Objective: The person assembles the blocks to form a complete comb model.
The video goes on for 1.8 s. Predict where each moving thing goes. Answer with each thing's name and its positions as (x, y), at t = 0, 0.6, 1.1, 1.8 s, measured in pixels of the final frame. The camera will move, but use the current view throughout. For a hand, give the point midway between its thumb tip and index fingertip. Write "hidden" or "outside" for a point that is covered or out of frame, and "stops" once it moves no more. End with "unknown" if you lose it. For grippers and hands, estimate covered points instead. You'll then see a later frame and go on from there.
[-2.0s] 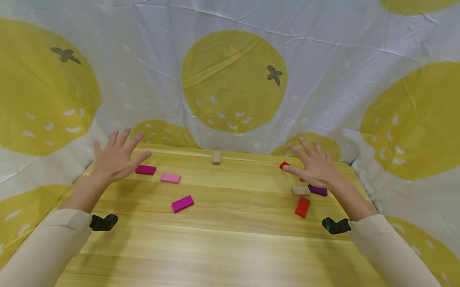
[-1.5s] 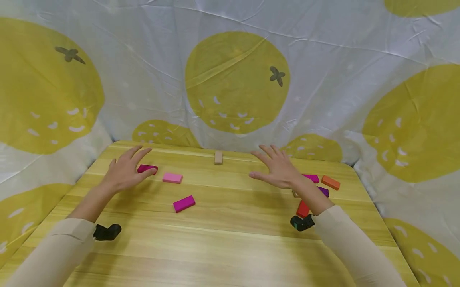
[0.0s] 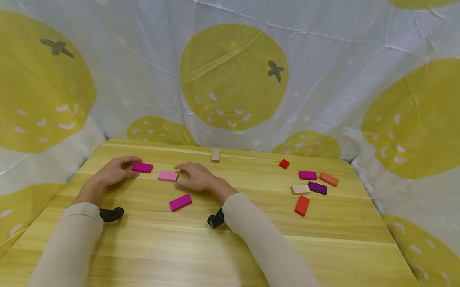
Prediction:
magenta rectangular block: (142, 167) (142, 166) (155, 164) (212, 172)
light pink rectangular block: (168, 176) (172, 178) (208, 165) (243, 161)
left hand: (135, 167) (135, 169) (148, 167) (204, 176)
right hand: (169, 178) (173, 176) (207, 164) (243, 160)

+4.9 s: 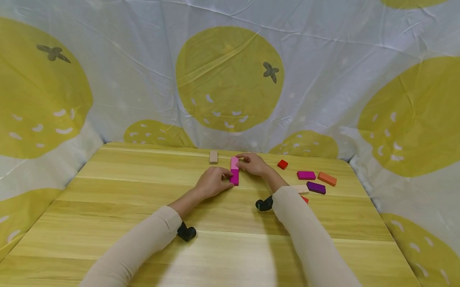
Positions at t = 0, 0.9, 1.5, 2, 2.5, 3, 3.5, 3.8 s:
natural wood block: (213, 156) (213, 156) (213, 156) (213, 157) (212, 158) (214, 161) (218, 165) (219, 172)
left hand: (228, 182) (203, 164) (204, 156) (207, 157) (207, 160) (209, 161) (212, 166) (214, 173)
right hand: (231, 160) (229, 170) stops

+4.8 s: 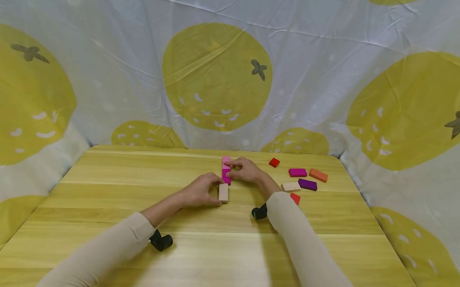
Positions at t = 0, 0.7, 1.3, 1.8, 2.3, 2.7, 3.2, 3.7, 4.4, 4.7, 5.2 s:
left hand: (218, 195) (220, 192) (220, 192) (220, 192) (219, 187) (221, 172) stops
right hand: (221, 169) (221, 167) (221, 166) (221, 167) (223, 162) (233, 155) (257, 150) (269, 154) (270, 162) stops

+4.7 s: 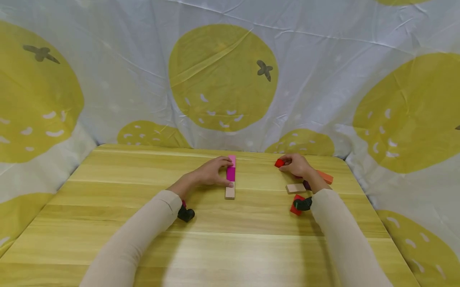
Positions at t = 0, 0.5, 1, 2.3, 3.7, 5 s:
small red square block: (280, 163) (277, 162) (266, 166) (239, 197) (230, 204) (229, 203)
right hand: (275, 164) (272, 163) (262, 168) (234, 200) (226, 207) (231, 202)

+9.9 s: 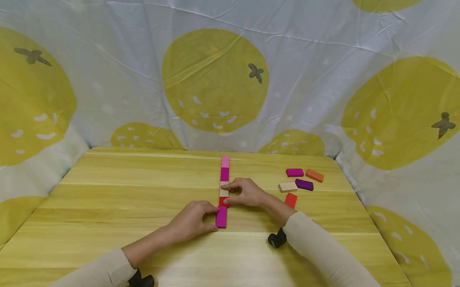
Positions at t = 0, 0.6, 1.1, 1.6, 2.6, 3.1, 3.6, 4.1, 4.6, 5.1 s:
red rectangular block: (290, 201) (290, 201) (290, 201) (290, 201) (290, 201) (290, 201) (290, 201) (289, 203) (289, 203) (276, 207)
left hand: (215, 221) (217, 221) (216, 221) (216, 221) (221, 201) stops
right hand: (218, 196) (218, 196) (218, 196) (218, 195) (254, 181) (279, 184) (289, 199) (288, 204) (286, 205) (273, 208)

